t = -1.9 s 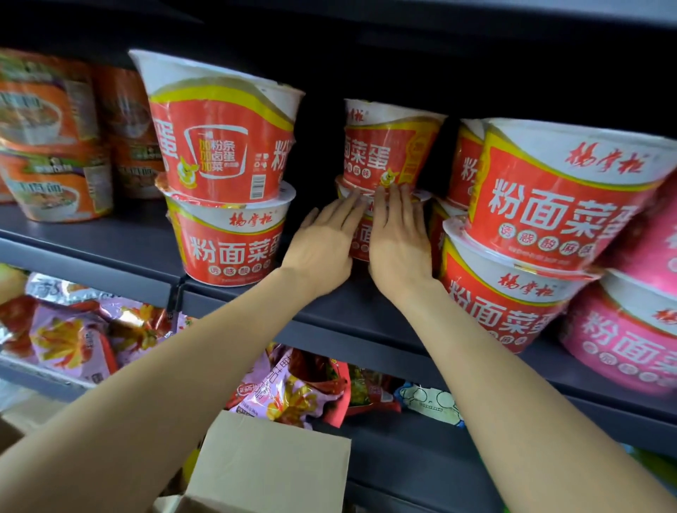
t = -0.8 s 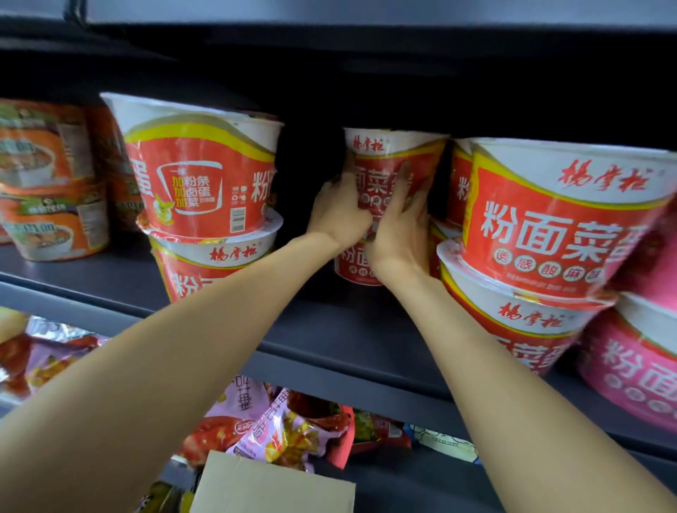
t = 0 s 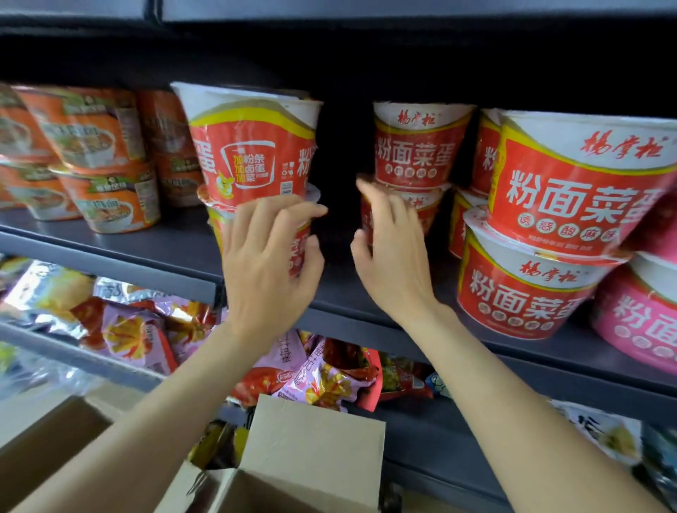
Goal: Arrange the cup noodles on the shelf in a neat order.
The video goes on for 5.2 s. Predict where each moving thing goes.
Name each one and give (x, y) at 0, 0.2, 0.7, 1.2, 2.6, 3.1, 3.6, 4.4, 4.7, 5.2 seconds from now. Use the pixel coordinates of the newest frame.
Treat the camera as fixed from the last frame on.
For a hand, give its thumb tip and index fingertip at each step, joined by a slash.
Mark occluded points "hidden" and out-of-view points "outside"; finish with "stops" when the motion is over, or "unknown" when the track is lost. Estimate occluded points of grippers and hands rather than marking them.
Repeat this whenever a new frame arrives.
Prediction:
red cup noodle bowl: (252, 146) (252, 146) (367, 163) (397, 166) (402, 166) (408, 165) stops
red cup noodle bowl: (259, 235) (259, 235) (361, 269) (384, 268) (387, 262) stops
red cup noodle bowl: hidden hidden (258, 124) (258, 124) (258, 124) (258, 124) (258, 124) (258, 131) (280, 143) (266, 148)
red cup noodle bowl: hidden hidden (260, 197) (260, 197) (260, 197) (260, 197) (260, 197) (253, 206) (264, 238) (261, 245)
left hand: (309, 229)/(312, 200) (229, 190)/(174, 167) (376, 231)/(314, 186) (377, 225)/(329, 186) (405, 185)/(332, 136) (404, 198)/(348, 138) (329, 207)/(316, 169) (250, 180)/(228, 156) (241, 205)/(237, 179) (256, 204)/(232, 183)
right hand: (359, 229)/(363, 175) (274, 233)/(308, 168) (383, 277)/(396, 219) (423, 249)/(434, 230) (398, 204)/(471, 140) (401, 218)/(471, 146) (370, 253)/(373, 188) (246, 194)/(293, 146) (265, 220)/(329, 162) (274, 200)/(260, 137)

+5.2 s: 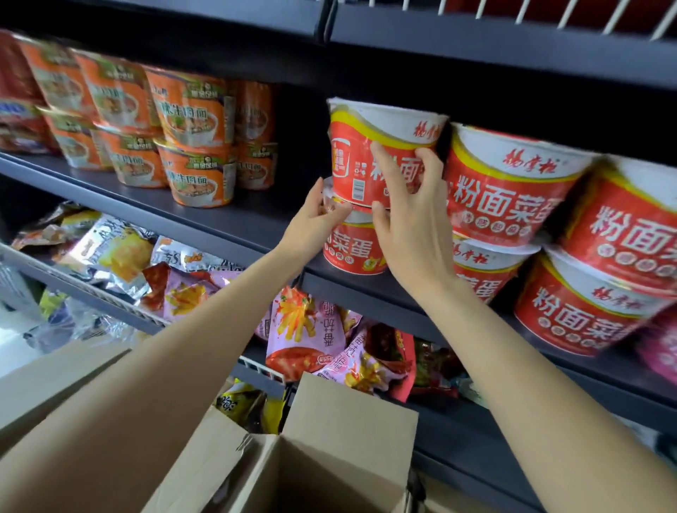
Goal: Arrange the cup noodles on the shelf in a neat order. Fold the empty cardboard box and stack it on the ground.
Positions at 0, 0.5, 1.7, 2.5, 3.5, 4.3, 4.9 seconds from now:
red cup noodle bowl: (381, 154) (377, 154) (379, 154) (416, 140) hidden hidden hidden
red cup noodle bowl: (357, 238) (358, 242) (357, 239) (397, 240) hidden hidden hidden
open cardboard box with orange sides: (69, 407) (69, 407) (69, 407) (69, 407) (69, 407) outside outside
open cardboard box with pink-red sides: (328, 471) (328, 471) (328, 471) (328, 471) (328, 471) outside outside
left hand: (360, 202)/(327, 178) (359, 173)/(347, 144) (359, 197)/(348, 183) (391, 351)/(391, 315) outside/(84, 505) outside outside
right hand: (381, 201)/(384, 146) (368, 189)/(424, 141) (360, 247)/(400, 190) (428, 385)/(440, 317) outside outside outside

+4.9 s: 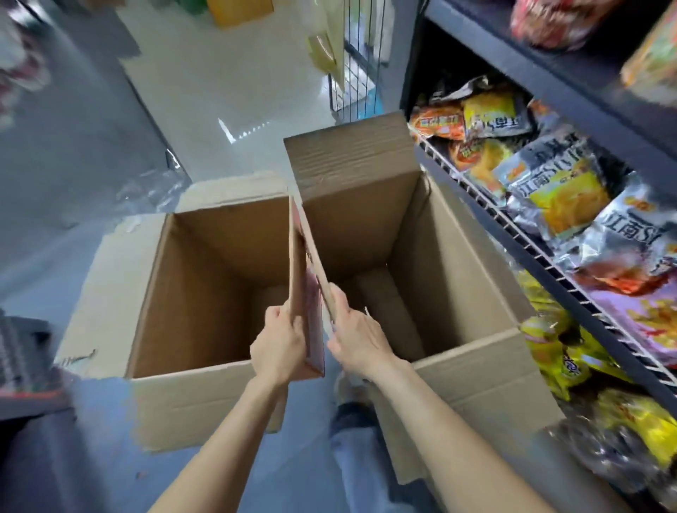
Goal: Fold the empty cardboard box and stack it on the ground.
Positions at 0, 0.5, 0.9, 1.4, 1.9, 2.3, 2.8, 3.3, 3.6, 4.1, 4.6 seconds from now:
open cardboard box with orange sides: (212, 296) (185, 138) (213, 125) (213, 109) (213, 108) (217, 106) (242, 187) stops
open cardboard box with pink-red sides: (402, 270) (302, 104) (304, 108) (308, 111) (293, 118) (291, 96) (303, 154) stops
left hand: (295, 313)/(294, 306) (270, 160)/(266, 156) (274, 150)/(273, 150) (276, 154)/(265, 149) (279, 144)/(267, 150) (283, 133)/(260, 128) (349, 126)/(354, 134) (502, 424)/(508, 435) outside outside outside
right hand: (330, 328)/(330, 278) (275, 167)/(277, 153) (273, 148)/(278, 142) (299, 144)/(297, 133) (345, 138)/(341, 118) (343, 116)/(341, 98) (369, 167)/(372, 159) outside outside outside outside

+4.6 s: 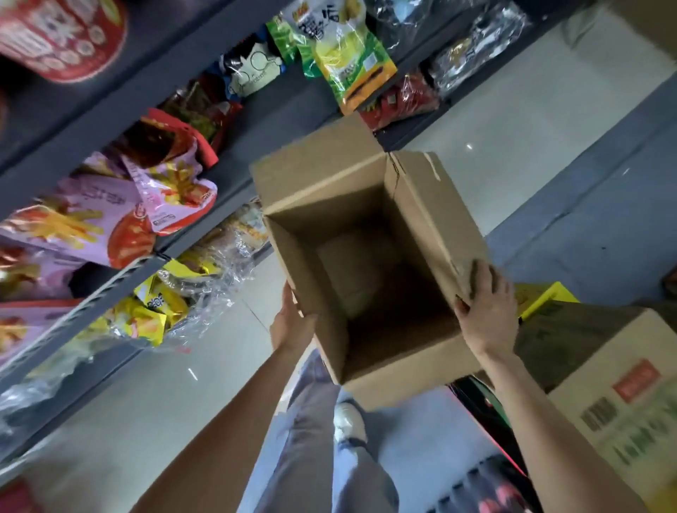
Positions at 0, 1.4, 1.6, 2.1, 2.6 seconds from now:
open cardboard box with red and white sides: (370, 270) outside outside outside outside
left hand: (314, 309)/(289, 278) outside outside outside outside
right hand: (452, 299)/(480, 264) outside outside outside outside

